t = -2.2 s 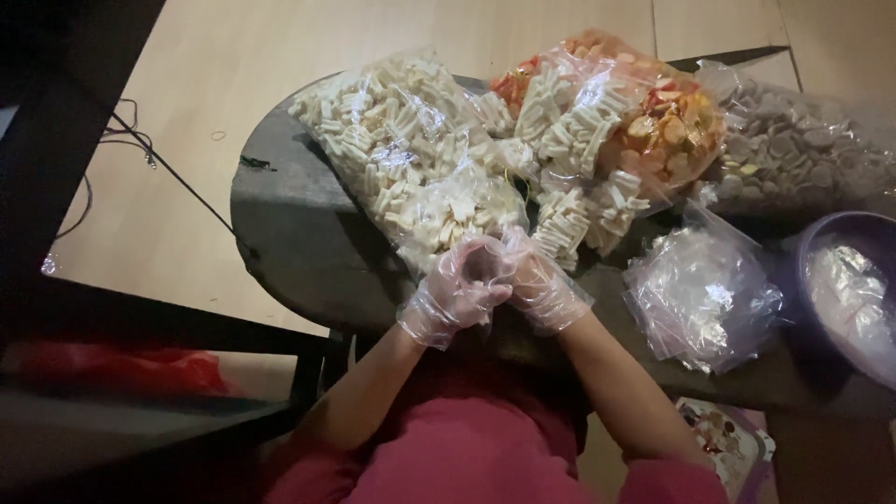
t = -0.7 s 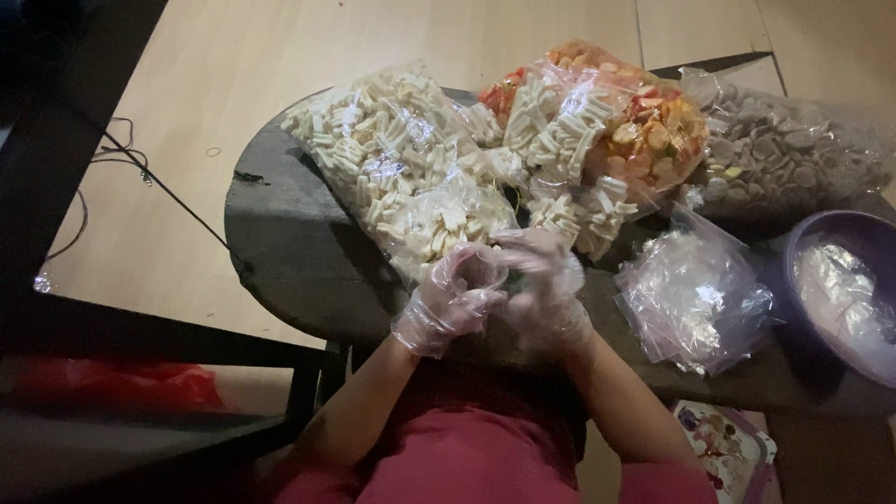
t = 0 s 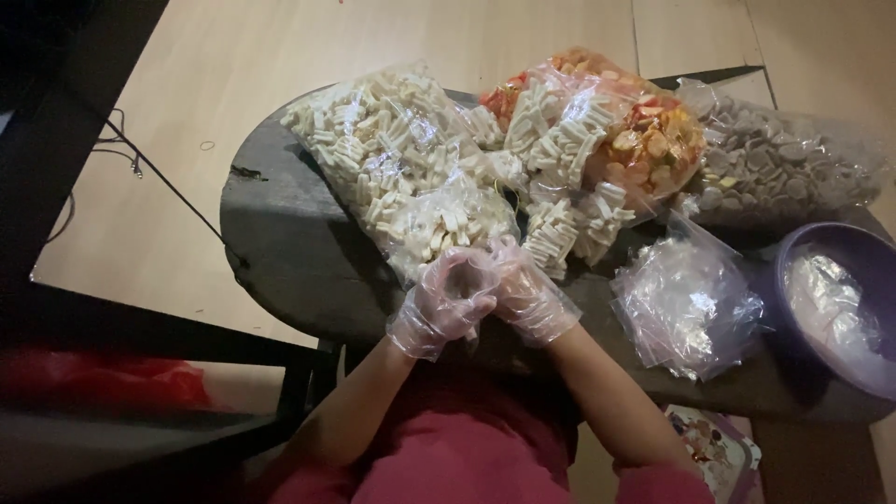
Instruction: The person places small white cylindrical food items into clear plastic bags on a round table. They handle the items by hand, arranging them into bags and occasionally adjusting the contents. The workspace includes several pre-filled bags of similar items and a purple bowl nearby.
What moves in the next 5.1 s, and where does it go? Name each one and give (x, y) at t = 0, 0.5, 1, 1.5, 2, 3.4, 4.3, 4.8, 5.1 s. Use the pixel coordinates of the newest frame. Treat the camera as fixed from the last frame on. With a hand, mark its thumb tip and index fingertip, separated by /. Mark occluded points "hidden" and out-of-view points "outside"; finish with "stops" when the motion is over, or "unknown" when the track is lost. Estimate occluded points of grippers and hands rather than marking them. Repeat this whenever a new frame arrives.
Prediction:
white stick-shaped food piece: hidden hidden hidden (517, 244) (492, 283) (471, 298) hidden hidden hidden
left hand: (497, 298)/(474, 262) (497, 294)/(477, 260) (497, 299)/(471, 261) (511, 294)/(497, 259) (500, 295)/(492, 260) (499, 302)/(479, 271) (510, 293)/(497, 255) (505, 305)/(482, 262) (495, 298)/(472, 260)
right hand: (469, 268)/(464, 265) (468, 269)/(465, 263) (474, 269)/(474, 259) (507, 256)/(522, 247) (494, 275)/(493, 268) (482, 257)/(471, 252) (485, 290)/(486, 283) (512, 259)/(507, 261) (458, 279)/(456, 269)

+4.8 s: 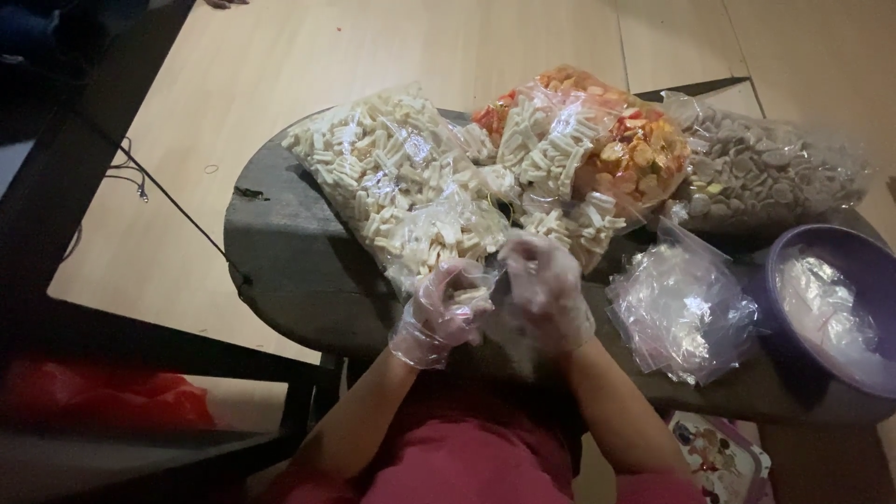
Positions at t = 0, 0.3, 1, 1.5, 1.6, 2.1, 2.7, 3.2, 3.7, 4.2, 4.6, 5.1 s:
white stick-shaped food piece: hidden hidden hidden hidden hidden hidden hidden hidden hidden (518, 253) (503, 284) hidden
left hand: (498, 312)/(476, 271) (489, 306)/(467, 270) (489, 302)/(469, 277) (501, 315)/(485, 277) (498, 305)/(486, 274) (495, 290)/(480, 267) (486, 316)/(475, 292) (489, 309)/(459, 264) (484, 307)/(457, 270) (501, 312)/(485, 274) (504, 309)/(494, 274) (505, 327)/(492, 278)
right hand: (505, 268)/(501, 270) (453, 288)/(451, 279) (458, 281)/(458, 269) (491, 308)/(499, 294) (479, 311)/(487, 288) (472, 298)/(470, 281) (504, 294)/(508, 261) (452, 298)/(446, 286) (455, 284)/(455, 265) (513, 257)/(530, 249) (498, 285)/(506, 293) (477, 304)/(476, 294)

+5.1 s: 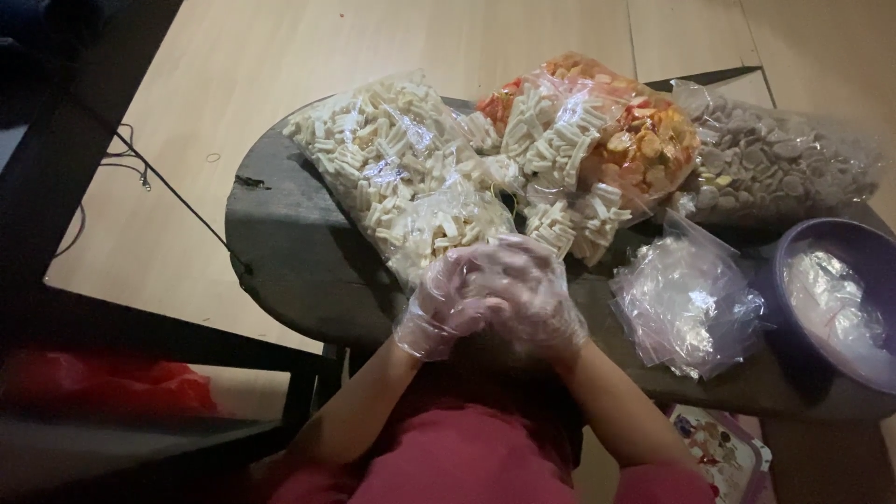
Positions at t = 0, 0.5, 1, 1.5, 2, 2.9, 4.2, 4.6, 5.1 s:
left hand: (508, 318)/(495, 269) (483, 286)/(464, 265) (484, 277)/(456, 283) (495, 290)/(474, 273) (497, 299)/(492, 277) (483, 288)/(467, 277) (500, 289)/(496, 262) (500, 287)/(485, 253) (495, 287)/(478, 274)
right hand: (480, 295)/(479, 285) (471, 264)/(464, 259) (462, 263)/(476, 242) (496, 262)/(505, 250) (481, 291)/(484, 275) (461, 267)/(464, 266) (479, 305)/(490, 289) (477, 304)/(470, 296) (498, 267)/(497, 244)

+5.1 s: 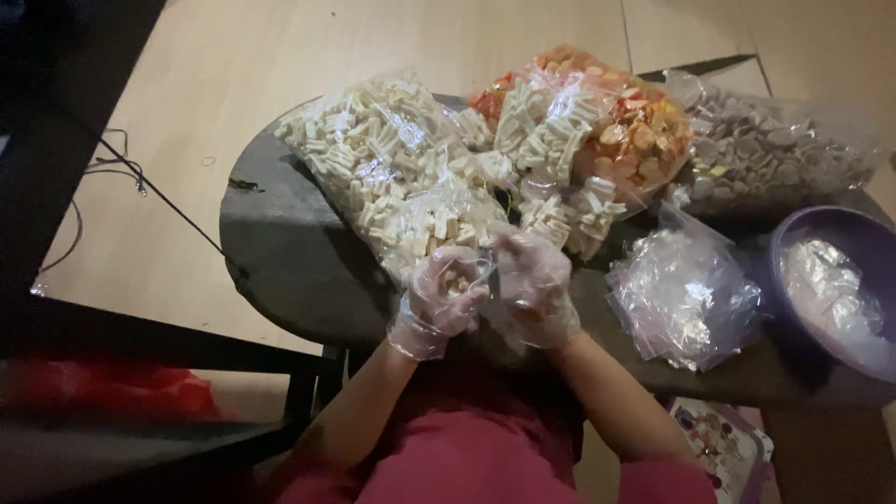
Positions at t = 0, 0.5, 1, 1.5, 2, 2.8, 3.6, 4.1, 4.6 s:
white stick-shaped food piece: hidden hidden hidden hidden hidden hidden (492, 240) (479, 261) hidden
left hand: (491, 281)/(474, 268) (489, 279)/(471, 268) (489, 281)/(472, 268) (503, 285)/(485, 271) (490, 285)/(477, 254) (498, 295)/(478, 249) (483, 297)/(462, 261) (488, 270)/(475, 245) (489, 277)/(479, 251)
right hand: (495, 261)/(493, 238) (452, 263)/(453, 231) (452, 282)/(460, 247) (484, 246)/(490, 249) (469, 298)/(466, 282) (464, 260)/(451, 256) (490, 254)/(507, 258) (474, 287)/(478, 265) (494, 302)/(473, 259)

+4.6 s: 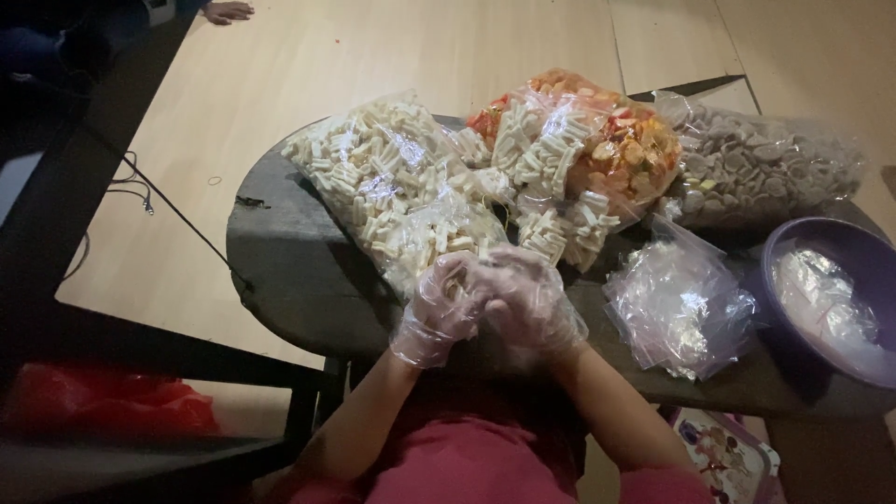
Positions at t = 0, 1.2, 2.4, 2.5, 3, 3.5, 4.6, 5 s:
left hand: (487, 289)/(477, 264) (468, 288)/(467, 287) (487, 293)/(474, 266) (490, 291)/(474, 267) (497, 289)/(483, 266) (478, 301)/(460, 263) (482, 305)/(474, 268) (483, 285)/(466, 274)
right hand: (492, 309)/(471, 270) (454, 270)/(453, 275) (469, 296)/(463, 286) (475, 297)/(463, 284) (483, 295)/(484, 279) (459, 282)/(444, 267) (462, 284)/(468, 268) (464, 265)/(469, 250)

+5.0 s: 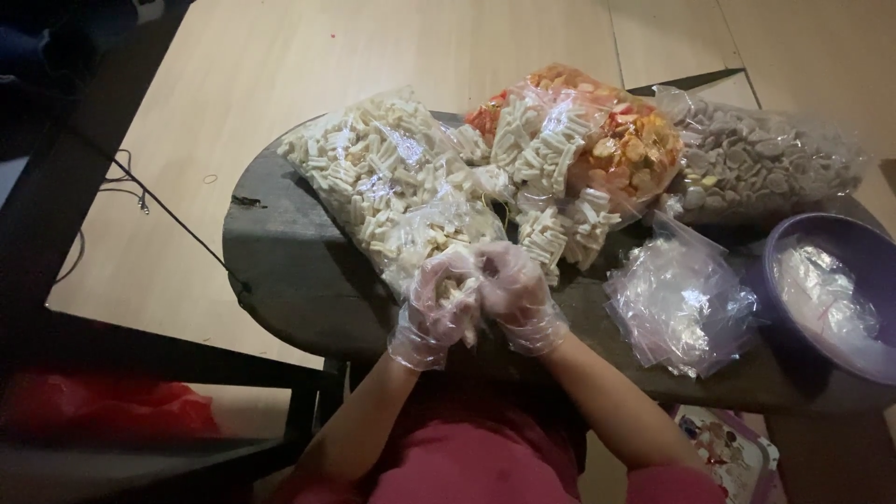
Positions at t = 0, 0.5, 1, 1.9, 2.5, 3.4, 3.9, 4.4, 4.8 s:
white stick-shaped food piece: hidden hidden hidden hidden hidden hidden (476, 254) (467, 282) hidden
left hand: (481, 287)/(464, 275) (478, 288)/(476, 264) (478, 326)/(475, 303) (472, 290)/(458, 272) (479, 296)/(457, 262) (468, 293)/(462, 278) (474, 288)/(460, 282) (484, 302)/(466, 265) (483, 295)/(468, 267)
right hand: (462, 265)/(466, 250) (457, 310)/(461, 289) (458, 343)/(451, 309) (477, 262)/(476, 256) (476, 274)/(472, 261) (462, 289)/(455, 256) (471, 270)/(478, 273) (474, 287)/(477, 282) (464, 325)/(458, 288)

